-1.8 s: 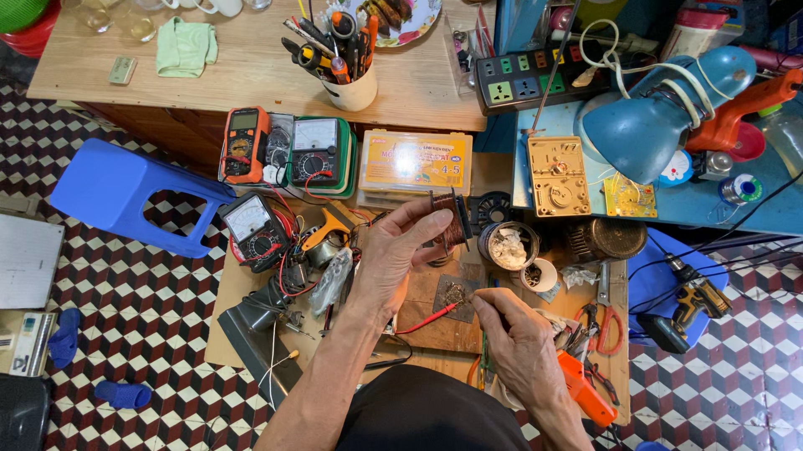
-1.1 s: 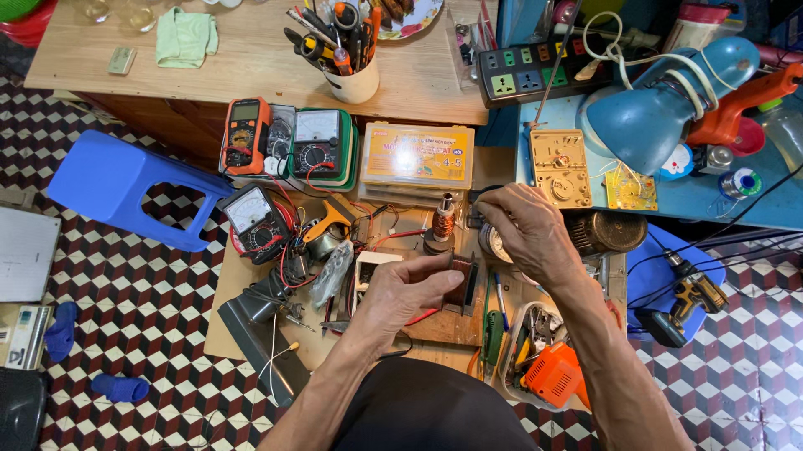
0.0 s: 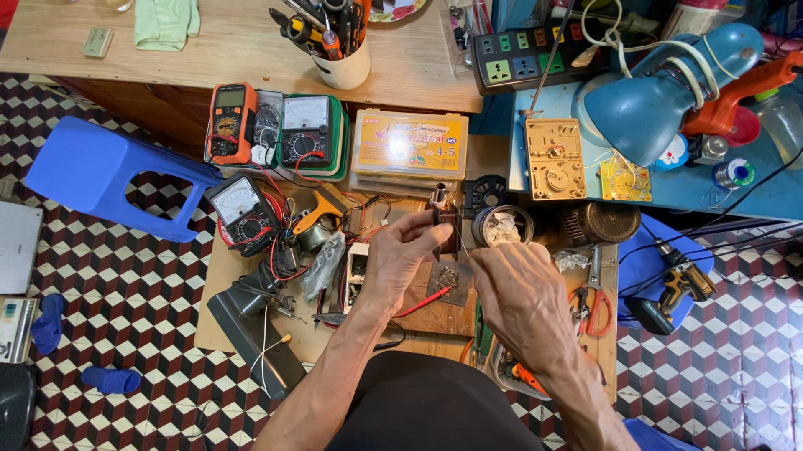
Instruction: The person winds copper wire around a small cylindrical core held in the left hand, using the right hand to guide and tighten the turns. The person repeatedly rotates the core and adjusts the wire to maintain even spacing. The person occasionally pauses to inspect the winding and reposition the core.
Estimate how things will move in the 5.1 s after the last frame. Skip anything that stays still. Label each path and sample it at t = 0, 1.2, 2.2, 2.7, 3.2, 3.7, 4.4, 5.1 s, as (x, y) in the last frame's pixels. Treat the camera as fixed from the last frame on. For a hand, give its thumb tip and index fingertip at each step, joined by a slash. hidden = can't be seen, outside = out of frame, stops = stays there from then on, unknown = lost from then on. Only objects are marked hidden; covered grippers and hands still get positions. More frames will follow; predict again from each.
black bobbin wound with copper wire: (447, 233) (461, 226) (458, 266) (464, 268) (462, 225) (473, 211) (479, 229) (456, 270)
left hand: (446, 230)/(441, 217) (451, 221)/(458, 207) (456, 267)/(456, 244) (461, 271)/(460, 248) (457, 218)/(454, 208) (465, 214)/(466, 198) (465, 228)/(475, 213) (451, 271)/(450, 250)
right hand: (473, 266)/(476, 261) (475, 264)/(466, 255) (489, 198)/(488, 186) (491, 199)/(491, 189) (486, 281)/(483, 266) (490, 281)/(489, 268) (491, 257)/(479, 249) (479, 232)/(474, 217)

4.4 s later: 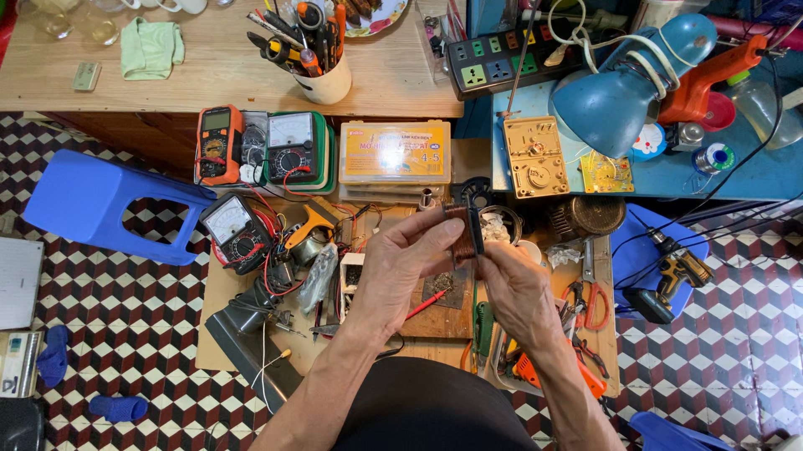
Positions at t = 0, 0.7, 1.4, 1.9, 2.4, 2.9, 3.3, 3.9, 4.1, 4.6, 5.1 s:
black bobbin wound with copper wire: (463, 231) (446, 273) (441, 256) (444, 236) (431, 197) (428, 195) (434, 204) (448, 279) (450, 277) (448, 270) (445, 247)
left hand: (448, 231)/(459, 215) (441, 274)/(440, 253) (440, 259)/(439, 242) (442, 233)/(440, 223) (422, 193)/(425, 182) (415, 193)/(422, 182) (423, 199)/(428, 187) (443, 273)/(445, 260) (445, 275)/(445, 259) (443, 267)/(442, 251) (441, 242)/(438, 229)
right hand: (480, 258)/(468, 251) (464, 234)/(458, 219) (455, 247)/(459, 237) (460, 263)/(460, 251) (473, 281)/(469, 271) (472, 278)/(468, 271) (471, 268)/(467, 264) (471, 192)/(473, 187) (470, 194)/(475, 186) (470, 226)/(474, 220) (462, 295)/(466, 288)

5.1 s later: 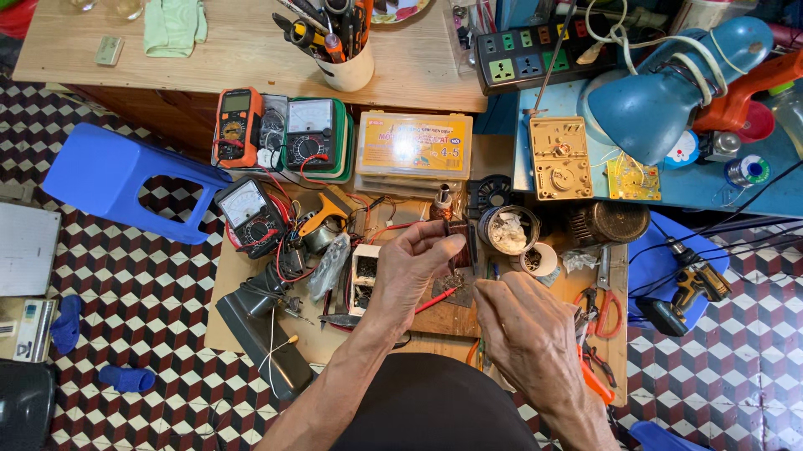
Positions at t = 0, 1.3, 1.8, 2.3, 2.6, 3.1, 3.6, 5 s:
black bobbin wound with copper wire: (460, 246) (466, 252) (462, 280) (461, 276) (461, 272) (465, 243) (470, 236) (461, 279)
left hand: (457, 240)/(454, 226) (456, 246)/(466, 232) (459, 282)/(458, 261) (457, 276)/(457, 258) (457, 272)/(453, 253) (456, 233)/(460, 222) (460, 229)/(461, 218) (458, 280)/(460, 258)
right hand: (476, 296)/(480, 288) (486, 254)/(478, 243) (484, 220)/(480, 206) (490, 243)/(487, 233) (481, 258)/(481, 250) (483, 289)/(480, 281) (486, 285)/(482, 276) (498, 221)/(496, 205)

